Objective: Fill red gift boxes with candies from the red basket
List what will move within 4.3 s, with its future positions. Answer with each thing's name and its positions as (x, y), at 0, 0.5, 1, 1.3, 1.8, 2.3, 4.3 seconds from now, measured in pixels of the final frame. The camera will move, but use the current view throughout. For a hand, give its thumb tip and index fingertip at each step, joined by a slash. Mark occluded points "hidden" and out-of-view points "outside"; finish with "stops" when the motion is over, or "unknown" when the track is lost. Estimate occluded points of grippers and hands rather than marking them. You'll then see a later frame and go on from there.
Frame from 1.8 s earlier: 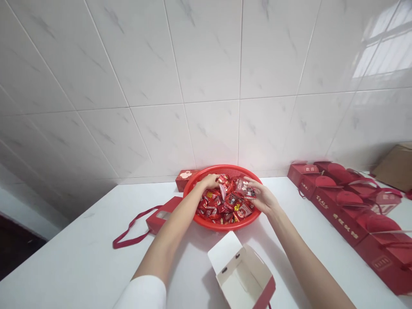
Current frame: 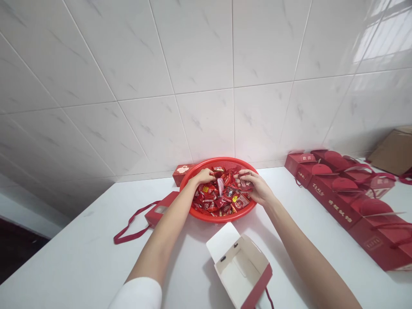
handful of wrapped candies: (245, 184) (245, 184) (245, 184) (245, 183) (245, 186) (244, 202) (236, 285)
left hand: (213, 181)/(212, 181) (218, 179)/(215, 182) (215, 173)/(213, 174) (218, 168)/(224, 162) (219, 186)/(219, 176) (226, 202)/(230, 184) (224, 266)/(218, 260)
right hand: (240, 178)/(241, 174) (240, 178)/(241, 174) (240, 179)/(241, 174) (241, 177)/(241, 172) (239, 180)/(238, 175) (235, 214)/(236, 205) (266, 294)/(262, 302)

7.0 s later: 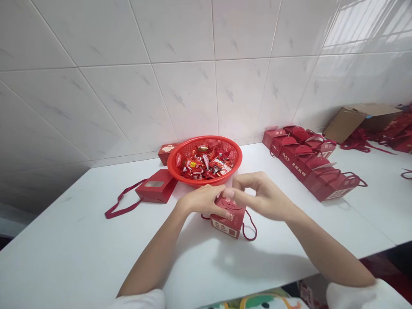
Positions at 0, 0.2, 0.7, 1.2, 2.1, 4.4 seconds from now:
red gift box with red cord handles: (228, 215) (229, 213) (228, 212) (233, 207) (242, 193) (339, 160)
left hand: (230, 217)/(221, 202) (231, 217)/(221, 200) (229, 212)/(223, 199) (215, 205)/(210, 199) (243, 203)/(244, 168) (208, 173)/(209, 170)
right hand: (227, 195)/(246, 208) (242, 207)/(255, 213) (252, 194)/(254, 202) (242, 194)/(239, 189) (236, 185)/(240, 187) (329, 143)/(342, 147)

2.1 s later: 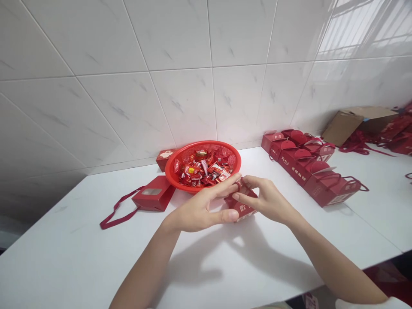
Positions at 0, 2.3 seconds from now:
red gift box with red cord handles: (241, 202) (338, 164)
left hand: (242, 213)/(242, 175) (206, 180)/(207, 176)
right hand: (235, 193)/(239, 195) (328, 147)/(341, 151)

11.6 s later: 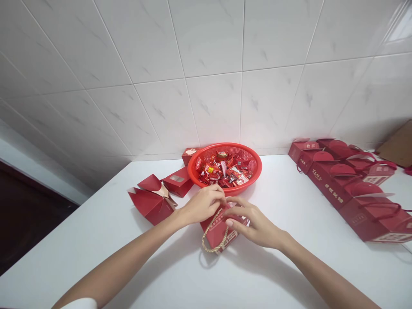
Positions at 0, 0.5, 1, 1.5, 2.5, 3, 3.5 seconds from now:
red gift box with twine handle: (220, 227) (221, 229) (227, 219) (225, 227) (228, 212) stops
left hand: (219, 200)/(225, 208) (221, 207)/(235, 205) (227, 202)/(225, 216) (206, 229)/(219, 196) (215, 186)/(219, 183) (223, 196)/(226, 177) (226, 192)/(228, 181)
right hand: (228, 220)/(220, 218) (232, 211)/(241, 230) (241, 208)/(238, 218) (248, 213)/(246, 213) (243, 170)/(242, 177) (232, 166)/(230, 169) (232, 172)/(232, 170)

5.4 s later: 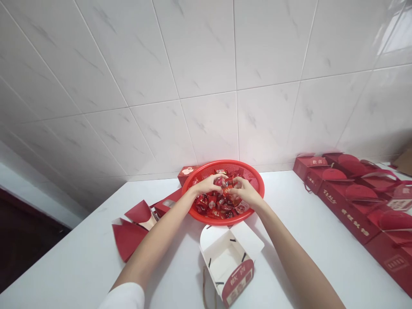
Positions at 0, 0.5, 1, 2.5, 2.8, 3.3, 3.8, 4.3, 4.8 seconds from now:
handful of wrapped candies: (230, 189) (231, 184) (237, 180) (243, 178) stops
left hand: (222, 193)/(228, 180) (223, 187)/(225, 177) (220, 201)/(224, 200) (222, 210)/(232, 204) (222, 216)/(234, 202) (229, 208)/(233, 207) (237, 216)/(229, 210) (238, 218)/(231, 212) (222, 195)/(227, 189)
right hand: (227, 190)/(229, 183) (226, 188)/(227, 177) (229, 182)/(233, 178) (234, 178)/(241, 178) stops

